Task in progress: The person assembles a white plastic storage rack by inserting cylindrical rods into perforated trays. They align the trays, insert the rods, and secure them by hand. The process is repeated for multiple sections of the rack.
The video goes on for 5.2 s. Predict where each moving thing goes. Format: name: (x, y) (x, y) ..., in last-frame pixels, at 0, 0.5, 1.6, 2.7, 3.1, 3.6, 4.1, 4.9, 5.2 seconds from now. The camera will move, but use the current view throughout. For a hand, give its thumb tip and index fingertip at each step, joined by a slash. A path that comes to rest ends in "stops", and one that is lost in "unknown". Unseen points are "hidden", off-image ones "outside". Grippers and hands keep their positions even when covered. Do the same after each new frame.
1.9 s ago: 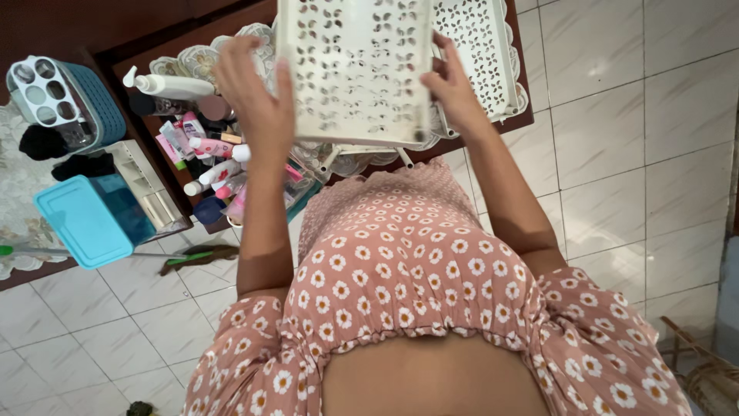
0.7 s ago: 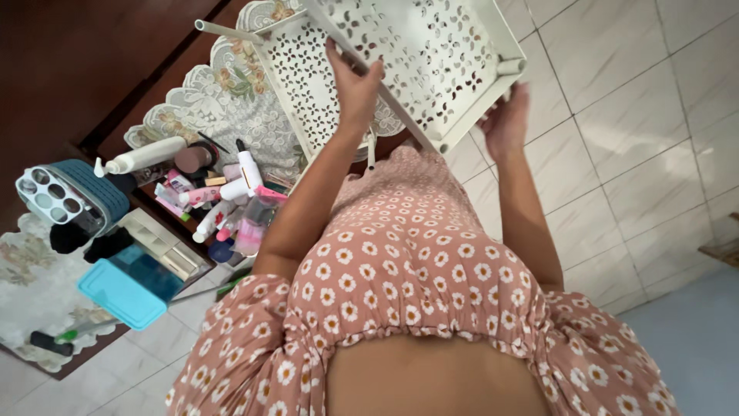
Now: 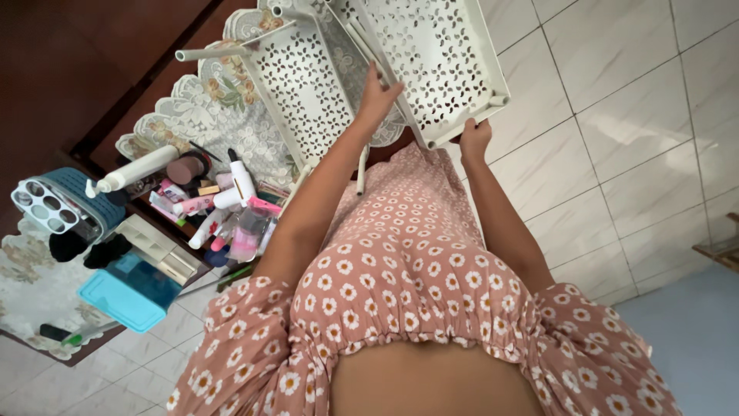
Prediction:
white perforated tray: (425, 49) (411, 46) (412, 48) (398, 35) stops
white perforated tray with rods: (305, 90) (305, 90) (308, 96) (313, 83) (298, 92) (274, 128) stops
white plastic rod: (361, 173) (361, 173) (361, 173) (336, 177) (270, 197) (193, 220) (221, 195) (216, 220) (269, 185)
white plastic rod: (296, 14) (296, 14) hidden hidden hidden (335, 36) (388, 95) (374, 126) (364, 145)
left hand: (404, 81)/(371, 58) (390, 122)/(373, 103) (366, 132)/(363, 120) (317, 146)/(312, 131) (325, 155)/(318, 139) (322, 173)/(295, 160) (294, 169)/(266, 169) (290, 170)/(259, 169) (292, 175)/(264, 168)
right hand: (471, 114)/(470, 108) (457, 99)/(464, 88) (442, 102)/(472, 87) (368, 157)/(361, 151) (322, 156)/(318, 152) (272, 150)/(269, 143) (286, 117)/(287, 109) (272, 115)/(258, 79) (304, 182)/(319, 147)

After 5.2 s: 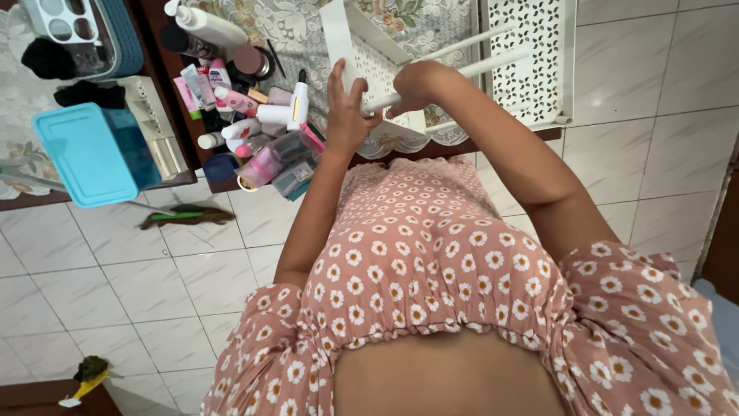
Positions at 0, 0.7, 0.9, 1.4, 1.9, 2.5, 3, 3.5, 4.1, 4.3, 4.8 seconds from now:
white perforated tray with rods: (367, 72) (369, 63) (364, 65) (362, 62) (365, 62) (353, 53) (359, 54) (358, 53) (364, 55) (357, 57) (355, 60)
white plastic rod: (450, 79) (460, 103) (463, 108) (455, 119) (473, 113) (472, 97) (456, 118) (471, 103) (473, 117) (465, 128) (457, 113)
white plastic rod: (445, 125) hidden hidden hidden hidden (466, 82) (463, 85) (460, 87) hidden hidden hidden
left hand: (379, 113)/(365, 90) (383, 124)/(373, 96) (389, 127)/(376, 100) (387, 132)/(378, 104) (389, 139)/(385, 105) (388, 131)/(374, 100) (389, 130)/(381, 103) (387, 131)/(378, 100) (391, 135)/(382, 94) (385, 86)/(326, 34) (357, 68)/(315, 8)
right hand: (390, 123)/(416, 102) (400, 125)/(416, 110) (402, 127)/(420, 114) (393, 140)/(410, 144) (409, 138)/(416, 134) (406, 120)/(410, 111) (401, 138)/(406, 133) (410, 117)/(415, 108) (403, 134)/(400, 123) (399, 139)/(398, 128) (397, 117)/(402, 114)

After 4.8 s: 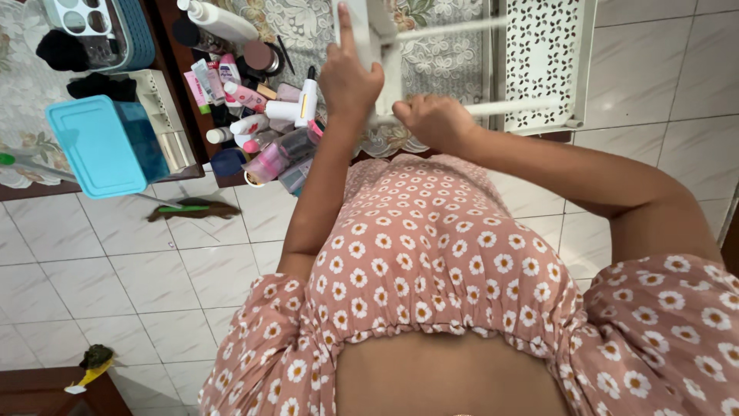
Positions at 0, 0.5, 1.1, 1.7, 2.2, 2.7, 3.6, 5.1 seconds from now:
white perforated tray with rods: (372, 55) (364, 50) (355, 53) (359, 50) (354, 53) (358, 58) (352, 61) (384, 56)
white plastic rod: (471, 111) (456, 133) (461, 119) (463, 129) (461, 117) (454, 134) (462, 124) (569, 28)
white plastic rod: hidden (423, 85) (438, 103) (446, 110) (440, 103) (401, 111) (442, 107) (479, 90)
left hand: (373, 64)/(335, 3) (378, 67)/(356, 3) (361, 70)/(339, 8) (364, 76)/(344, 9) (362, 71)/(335, 8) (365, 75)/(348, 12) (359, 72)/(333, 12) (370, 70)/(347, 6)
right hand: (411, 114)/(416, 111) (392, 138)/(394, 148) (402, 125)/(400, 118) (383, 127)/(396, 133) (386, 133)/(399, 119) (386, 136)/(391, 142) (385, 126)/(391, 131) (586, 79)/(583, 62)

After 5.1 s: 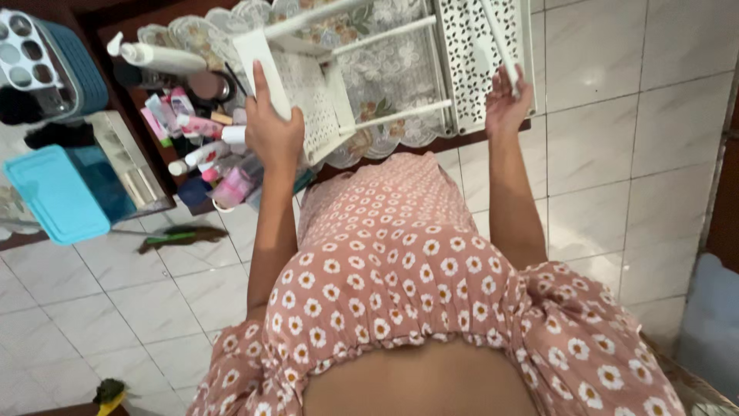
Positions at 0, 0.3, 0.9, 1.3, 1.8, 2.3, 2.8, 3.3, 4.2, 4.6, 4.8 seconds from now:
white perforated tray with rods: (303, 98) (315, 103) (321, 110) (325, 111) (332, 119) (334, 117) (314, 96) (302, 99) (303, 91) stops
white plastic rod: (497, 32) (478, 53) hidden hidden hidden hidden hidden hidden hidden hidden hidden
white plastic rod: (402, 116) (414, 117) (432, 121) (434, 128) (473, 98) (461, 57) (413, 39) (398, 66) (430, 69) (433, 76) (430, 76)
left hand: (293, 112)/(252, 61) (300, 114)/(261, 63) (296, 115)/(260, 67) (284, 110)/(252, 69) (264, 103)/(244, 74) (240, 96)/(253, 97) (368, 146)/(358, 119) (338, 143)/(327, 118) (337, 141)/(344, 116) (333, 140)/(343, 117) (330, 136)/(340, 109)
right hand: (522, 80)/(517, 63) (480, 94)/(486, 80) (477, 95)/(478, 87) (453, 88)/(447, 79) (437, 147)/(435, 140) (436, 134)/(449, 127) (386, 131)/(382, 116) (360, 127)/(352, 106) (358, 102)/(391, 109) (365, 101)/(387, 108) (367, 97)/(386, 104)

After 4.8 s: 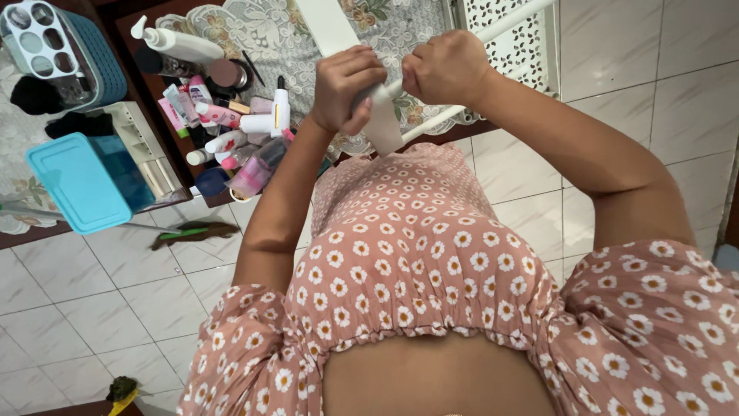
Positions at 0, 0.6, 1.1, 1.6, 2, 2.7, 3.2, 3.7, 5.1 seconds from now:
white perforated tray with rods: (344, 55) (357, 50) (377, 60) (364, 57) (354, 63) (362, 60) (348, 57) (348, 62) (341, 63)
white plastic rod: (476, 40) (505, 68) (516, 89) (514, 57) (486, 33) (516, 53) (502, 48) (500, 48) (478, 53)
left hand: (372, 104)/(382, 75) (391, 120)/(403, 92) (400, 136)/(416, 107) (398, 124)/(409, 91) (384, 115)/(392, 82) (388, 138)/(400, 104) (397, 129)/(400, 101) (389, 135)/(397, 100) (384, 133)/(390, 101)
right hand: (407, 64)/(426, 72) (424, 130)/(453, 125) (437, 133)/(447, 122) (435, 98)/(446, 87) (412, 65)/(431, 67) (436, 122)/(451, 108) (417, 86)/(449, 81) (437, 115)/(442, 92) (416, 110)/(418, 88)

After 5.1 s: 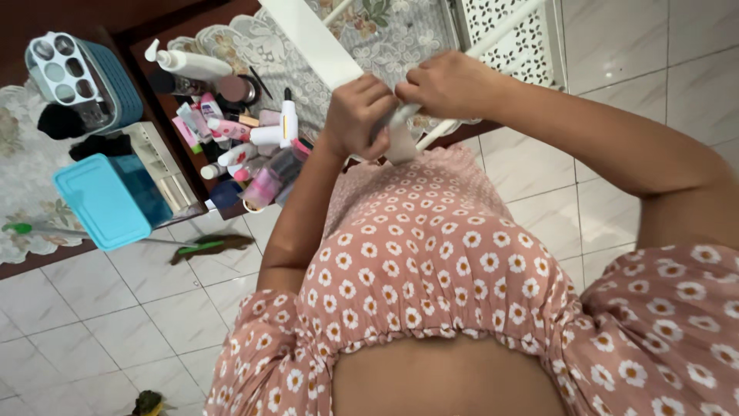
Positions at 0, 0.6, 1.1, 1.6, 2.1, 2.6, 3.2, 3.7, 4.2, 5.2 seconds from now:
white perforated tray with rods: (341, 72) (347, 74) (339, 75) (347, 78) (339, 74) (352, 77) (396, 73) (418, 74) (422, 78) (390, 75)
white plastic rod: (476, 51) (482, 58) (471, 57) (493, 67) (492, 44) (524, 25) (504, 46) (480, 47) (517, 31) hidden
left hand: (387, 136)/(390, 105) (388, 139)/(392, 108) (385, 137)/(387, 108) (387, 143)/(391, 116) (381, 137)/(388, 106) (384, 130)/(378, 103) (394, 95)/(382, 82) (394, 72)/(384, 64) (375, 58)/(376, 55) (416, 108)/(409, 76)
right hand: (418, 111)/(419, 90) (424, 118)/(423, 108) (411, 115)/(408, 94) (431, 128)/(438, 124) (422, 81)/(442, 73) (552, 17)/(552, 30) (533, 84)/(527, 75) (482, 98)/(488, 79) (508, 77)/(494, 66) (471, 53)/(470, 76)

